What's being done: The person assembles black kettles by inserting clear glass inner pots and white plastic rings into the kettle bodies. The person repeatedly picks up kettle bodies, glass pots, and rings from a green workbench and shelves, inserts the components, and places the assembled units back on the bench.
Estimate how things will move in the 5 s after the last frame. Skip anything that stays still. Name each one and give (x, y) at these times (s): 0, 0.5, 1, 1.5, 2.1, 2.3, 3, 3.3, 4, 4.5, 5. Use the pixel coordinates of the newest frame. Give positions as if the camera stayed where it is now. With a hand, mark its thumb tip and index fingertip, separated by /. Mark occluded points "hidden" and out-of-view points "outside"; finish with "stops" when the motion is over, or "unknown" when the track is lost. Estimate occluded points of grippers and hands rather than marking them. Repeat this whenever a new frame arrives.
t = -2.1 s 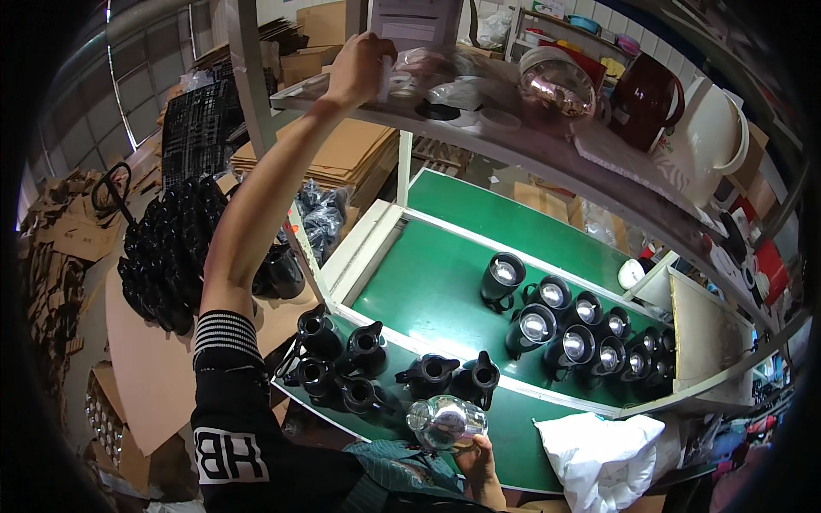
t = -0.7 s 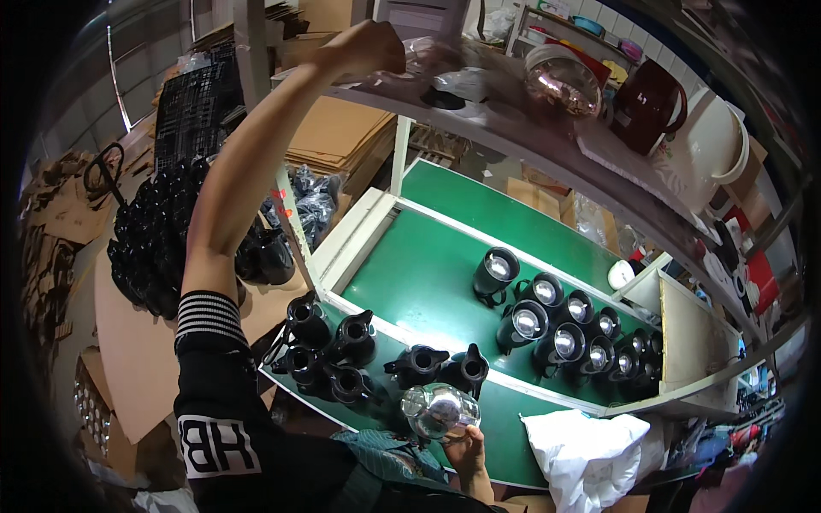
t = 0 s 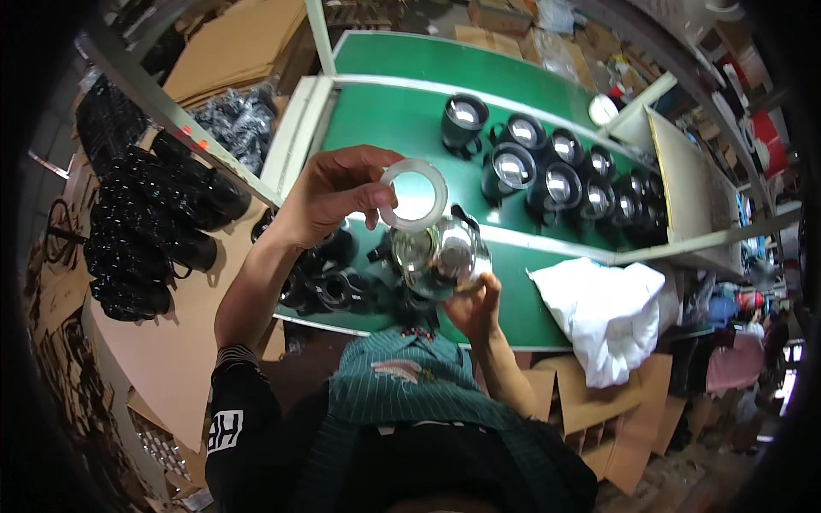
silvery glass inner pot: (443, 258) (459, 273) (468, 284) (484, 298) (521, 312) (527, 313) (538, 307) (524, 292) (476, 289) (487, 282) (502, 267)
black kettle body: (463, 221) (463, 221) (463, 221) (463, 221) (475, 238) (460, 234) (493, 224) (488, 196) (492, 270) (491, 273) (500, 255)
white plastic ring: (413, 195) (426, 263) (449, 274) (479, 278) (516, 302) (520, 303) (527, 290) (514, 272) hidden hidden hidden
left hand: (383, 192)/(398, 164) (414, 253)/(414, 226) (435, 276)/(433, 249) (492, 299)/(497, 239) (474, 260)/(472, 218) (457, 253)/(454, 234) (482, 246)/(471, 225) (448, 224)/(444, 190) (459, 315)/(475, 270) (471, 306)/(475, 253) (486, 287)/(478, 230)
right hand: (484, 275)/(448, 250) (498, 290)/(456, 264) (506, 303)/(467, 272) (519, 315)/(485, 287) (548, 336)/(521, 299) (553, 338)/(528, 301) (561, 332)/(542, 301) (549, 314)/(526, 293) (494, 328)/(485, 295) (506, 301)/(499, 274) (520, 279)/(506, 254)

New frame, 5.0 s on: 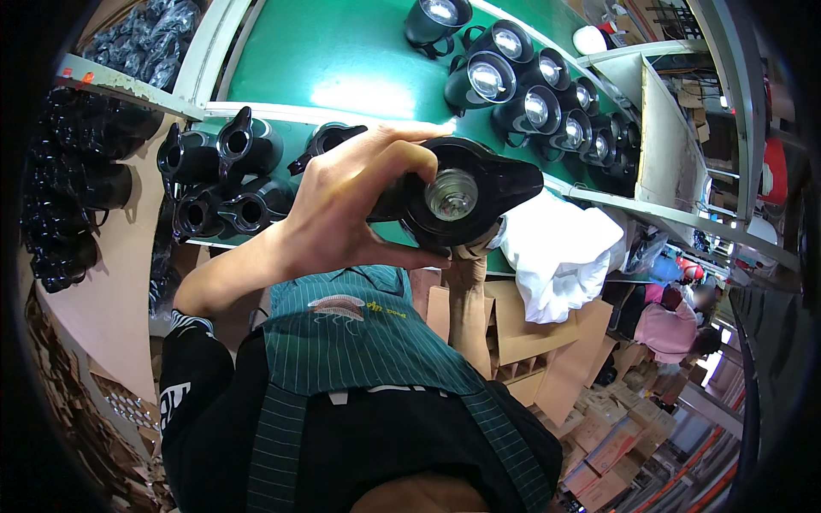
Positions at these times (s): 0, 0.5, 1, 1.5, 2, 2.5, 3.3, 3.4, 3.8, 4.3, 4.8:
silvery glass inner pot: (452, 196) (456, 186) (435, 107) (419, 57) (428, 60) (436, 60) stops
black kettle body: (455, 194) (458, 179) (428, 100) (420, 62) (425, 68) (432, 68) stops
left hand: (434, 249)/(433, 174) (436, 230)/(440, 162) (375, 101)/(364, 88) (296, 173)/(298, 162) (295, 141)/(282, 154) unknown
right hand: (471, 212)/(457, 176) (480, 206)/(461, 173) (432, 158)/(461, 128) (413, 79)/(415, 72) (421, 87)/(428, 73) (441, 157)/(445, 172) (427, 175)/(433, 195) (426, 175)/(432, 196) (423, 176)/(430, 197) stops

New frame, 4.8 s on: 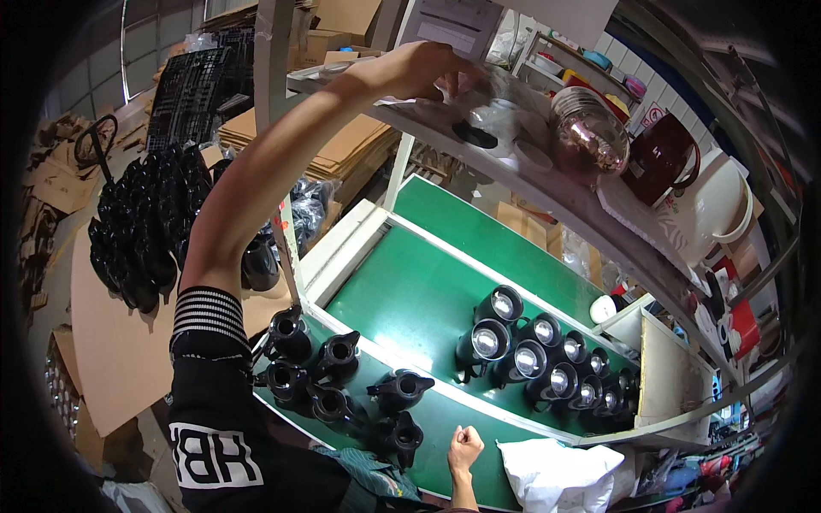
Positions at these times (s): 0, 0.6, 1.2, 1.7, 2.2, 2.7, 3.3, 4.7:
white plastic ring: hidden hidden hidden (410, 80) (443, 146) (445, 120) hidden hidden
clear plastic bag: (495, 115) (495, 95) (498, 105) (498, 105) (498, 105) (498, 105) (498, 105) (533, 83)
left hand: (446, 100)/(489, 78) (456, 99)/(482, 71) (455, 93)/(459, 86) (422, 68)/(425, 60) (402, 173)/(436, 157) (401, 138)/(427, 126) (472, 125)/(477, 116) (521, 128)/(530, 111)

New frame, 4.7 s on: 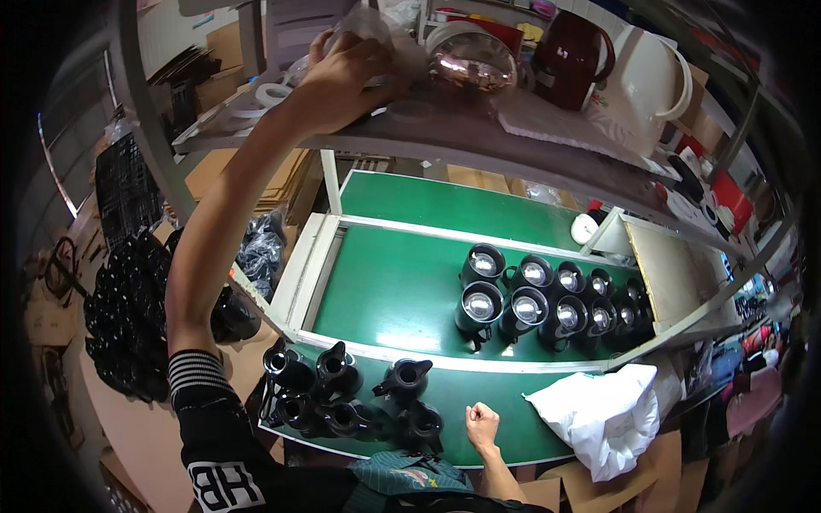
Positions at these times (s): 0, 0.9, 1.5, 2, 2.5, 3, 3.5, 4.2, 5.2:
white plastic ring: hidden (406, 97) (485, 369) (472, 364) hidden hidden hidden hidden hidden
clear plastic bag: (382, 41) (362, 62) (362, 62) (362, 62) (362, 62) (362, 62) hidden hidden hidden
left hand: (387, 90)/(392, 68) (382, 97)/(380, 100) (460, 345)/(467, 363) (440, 359)/(444, 360) (274, 104)/(280, 82) (394, 276)/(402, 273) (484, 431)/(487, 432) (454, 456)/(470, 454) (708, 217)/(715, 209)
right hand: (469, 407)/(478, 418) (465, 408)/(473, 419) (505, 392)/(491, 395) (498, 385)/(482, 406) (480, 395)/(466, 407) (471, 399)/(459, 404) (455, 445)/(462, 438) (440, 447)/(463, 422) (605, 439)/(588, 439)

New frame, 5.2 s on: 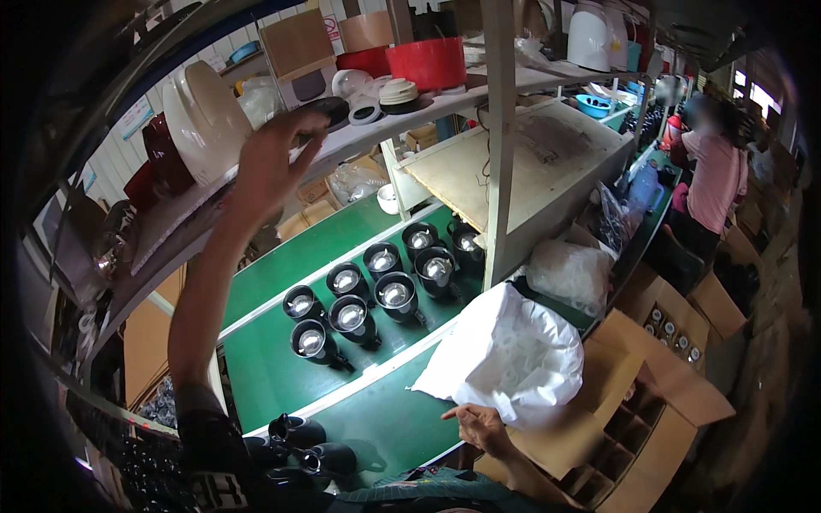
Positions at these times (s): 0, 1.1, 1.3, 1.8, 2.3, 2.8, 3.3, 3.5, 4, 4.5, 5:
bunch of white plastic rings: (351, 85) (341, 80) (324, 71) (358, 169) (442, 280) (432, 302) (360, 302) (338, 293) (323, 301) (336, 317) (327, 335)
white plastic ring: hidden hidden hidden (342, 184) (423, 307) (517, 278) (435, 263) (406, 260) (385, 261) (387, 267) (382, 271)
left hand: (317, 140)/(322, 123) (341, 84)/(334, 77) (326, 73)/(323, 69) (351, 165)/(366, 157) (438, 297)/(438, 276) (421, 326)/(434, 309) (354, 330)/(367, 310) (332, 323)/(345, 302) (319, 328)/(332, 310) (345, 342)/(345, 314) (331, 351)/(333, 329)
right hand: (459, 411)/(443, 417) (479, 385)/(469, 387) (478, 388)/(468, 390) (455, 394)/(448, 391) (427, 345)/(432, 324) (532, 307)/(527, 294) (458, 284)/(452, 273) (429, 281)/(422, 269) (410, 274)/(402, 263) (412, 277)/(404, 269) (409, 283)/(400, 271)

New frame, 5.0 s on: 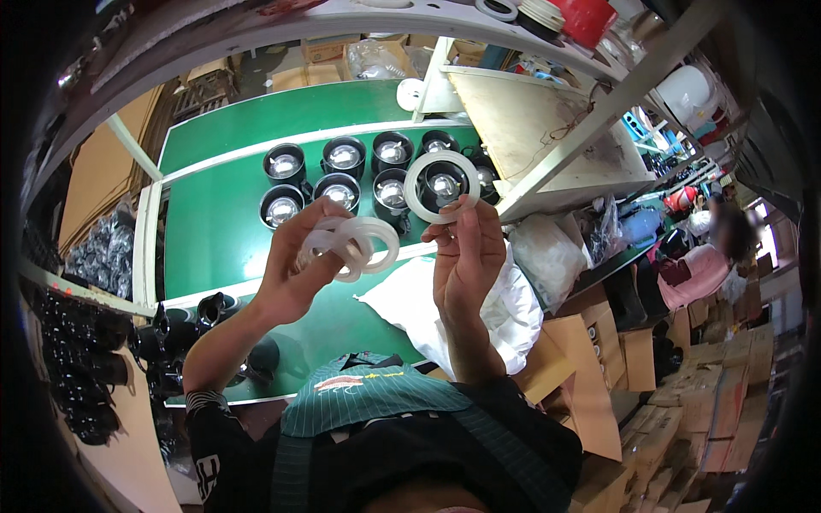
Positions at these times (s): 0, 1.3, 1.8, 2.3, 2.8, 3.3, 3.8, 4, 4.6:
bunch of white plastic rings: (350, 246) (355, 343) (357, 338) (352, 327) (350, 325) (318, 302) (305, 271) (319, 289) (329, 294)
white plastic ring: (441, 187) outside hidden hidden hidden hidden hidden hidden hidden
white plastic ring: hidden hidden hidden hidden hidden outside (359, 218) (375, 239) (409, 251)
left hand: (339, 263)/(350, 234) (369, 336)/(384, 319) (365, 334)/(373, 321) (360, 322)/(364, 315) (358, 319)/(362, 310) (337, 291)/(336, 281) (319, 245)/(359, 230) (343, 260)/(369, 262) (353, 278)/(378, 269)
right hand: (469, 216)/(462, 197) outside outside (519, 8)/(519, 1) outside outside (397, 254)/(382, 242) (417, 273)/(401, 262) (440, 286)/(423, 275)

